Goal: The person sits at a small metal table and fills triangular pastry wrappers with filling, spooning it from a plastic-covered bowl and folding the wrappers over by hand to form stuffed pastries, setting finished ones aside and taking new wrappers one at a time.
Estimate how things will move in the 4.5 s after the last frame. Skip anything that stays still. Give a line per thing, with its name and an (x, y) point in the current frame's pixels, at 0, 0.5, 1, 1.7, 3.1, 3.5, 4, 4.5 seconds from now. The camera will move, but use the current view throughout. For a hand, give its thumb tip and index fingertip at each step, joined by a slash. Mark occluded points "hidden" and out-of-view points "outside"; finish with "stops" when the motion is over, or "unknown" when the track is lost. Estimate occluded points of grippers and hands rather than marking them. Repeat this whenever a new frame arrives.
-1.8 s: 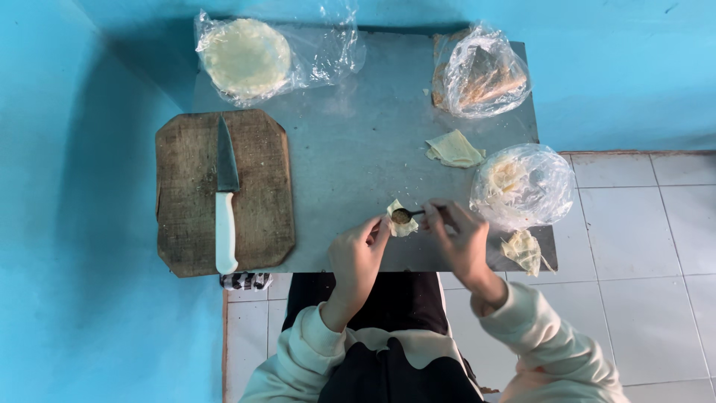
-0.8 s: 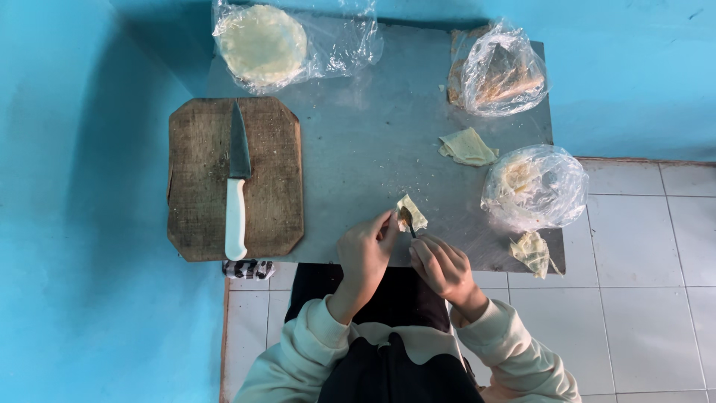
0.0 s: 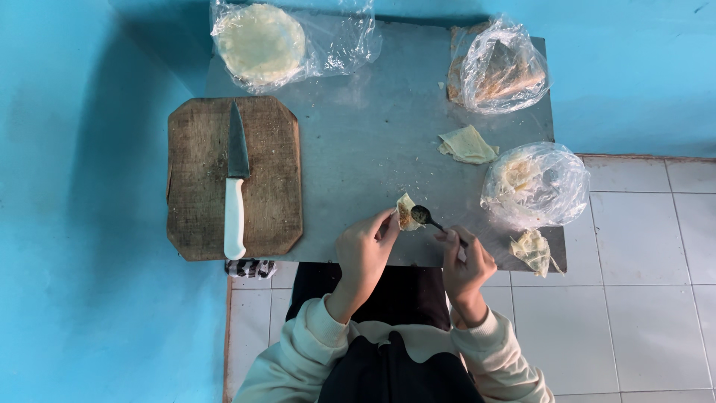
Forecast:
small black spoon: (433, 223) (476, 183) (492, 90) (487, 96) stops
left hand: (397, 217)/(393, 210) (398, 218)/(395, 208) (399, 217)/(393, 209) (394, 219)/(390, 211) (398, 227)/(394, 218) (393, 234)/(395, 221) (379, 245)/(391, 229) (383, 231)/(390, 224)
right hand: (453, 229)/(454, 228) (520, 197)/(503, 196) (512, 89)/(502, 91) (440, 214)/(442, 204) (410, 231)/(416, 218) (419, 234)/(416, 216) (408, 232)/(406, 216) (415, 234)/(412, 218)

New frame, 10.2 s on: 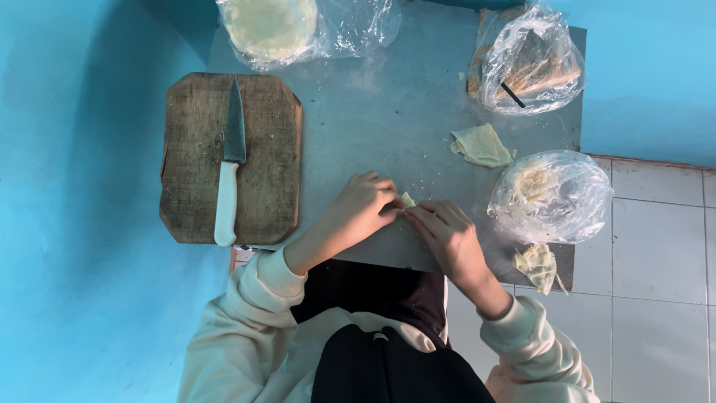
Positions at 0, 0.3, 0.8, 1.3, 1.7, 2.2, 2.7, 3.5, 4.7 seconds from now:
right hand: (412, 223)/(414, 211) (415, 216)/(414, 206) (427, 208)/(421, 197) (413, 217)/(413, 205) (419, 208)/(416, 193) (415, 214)/(415, 201) (415, 210)/(416, 197) (419, 203)/(420, 190) (413, 205)/(411, 191)

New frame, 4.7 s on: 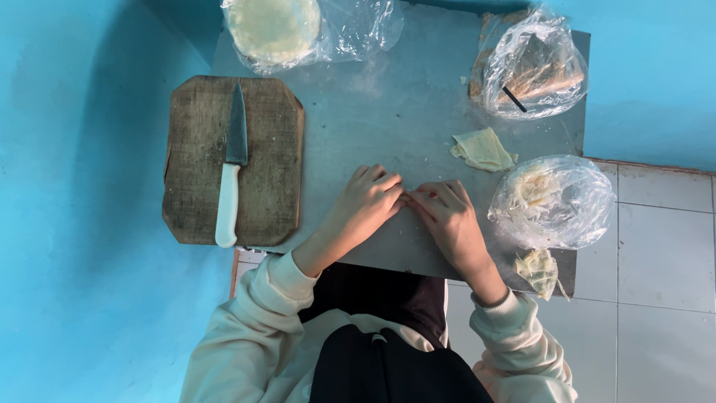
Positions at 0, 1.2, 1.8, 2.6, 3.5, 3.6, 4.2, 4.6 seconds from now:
pale pastry wrapper with filling: (405, 197) (406, 189) (420, 192) hidden hidden hidden hidden hidden
left hand: (397, 206)/(394, 197) (393, 185)/(394, 171) (408, 206)/(408, 177) (394, 189)/(398, 172) (381, 183)/(388, 167) (381, 184)/(389, 168) (402, 188)/(407, 174) (447, 124)/(454, 111)
right hand: (414, 208)/(412, 194) (416, 200)/(414, 176) (429, 197)/(430, 173) (463, 278)/(453, 275) (445, 209)/(433, 200) (440, 213)/(430, 203) (438, 302)/(430, 290) (484, 136)/(484, 126)

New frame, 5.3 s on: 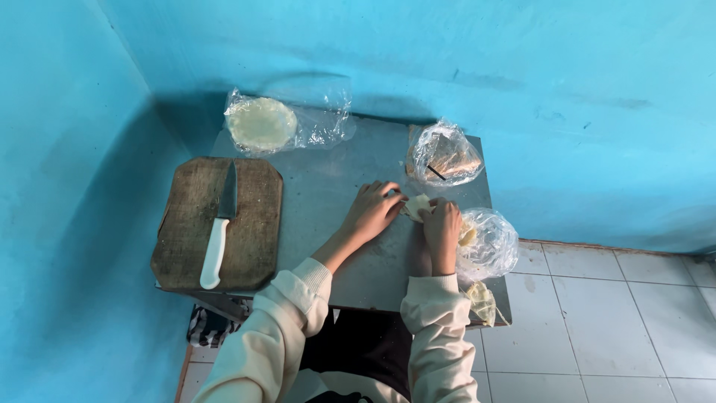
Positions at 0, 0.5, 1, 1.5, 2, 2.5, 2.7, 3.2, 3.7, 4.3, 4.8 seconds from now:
pale triangular pastry wrapper: (416, 206) (408, 175) (399, 180) (398, 181) (402, 189) (391, 260) (385, 257) (366, 254) stops
left hand: (401, 206)/(404, 198) (395, 184)/(400, 175) (388, 184)/(392, 178) (387, 179)/(388, 175) (394, 196)/(393, 183) (374, 236)/(375, 248) (367, 240)/(367, 237) (356, 248)/(350, 246) (355, 258)/(350, 251) (354, 256)/(350, 256) (354, 257)/(349, 257)
right hand: (419, 210)/(432, 202) (398, 193)/(404, 177) (420, 183)/(411, 175) (415, 185)/(411, 181) (421, 187)/(415, 182) (402, 258)/(410, 259) (400, 254)/(406, 252) (380, 252)/(384, 246) (382, 257)/(384, 251) (459, 257)/(469, 246) (449, 251)/(454, 245)

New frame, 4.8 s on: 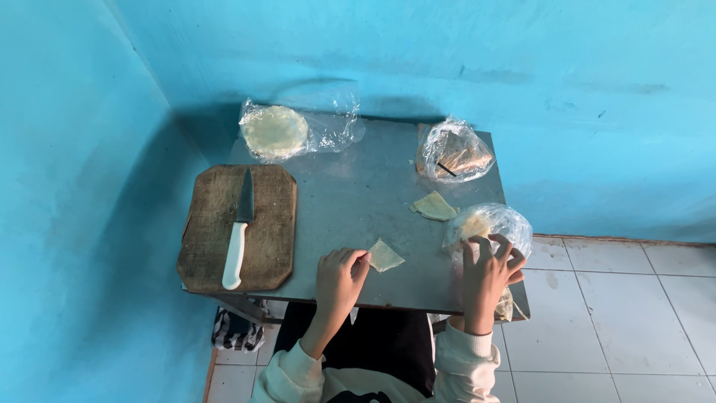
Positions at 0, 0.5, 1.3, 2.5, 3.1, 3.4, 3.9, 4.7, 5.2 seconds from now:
small black spoon: (445, 169) (445, 169) (445, 169) (445, 169) (445, 169) (443, 168) (448, 149) (449, 154) (451, 159)
right hand: (465, 248)/(470, 242) (467, 247)/(471, 243) (444, 256)/(430, 242) (411, 266)/(393, 242) (439, 231)/(432, 226) (443, 172)/(453, 159) (448, 147)/(441, 141) (455, 140)/(446, 148) (457, 146)/(449, 151)

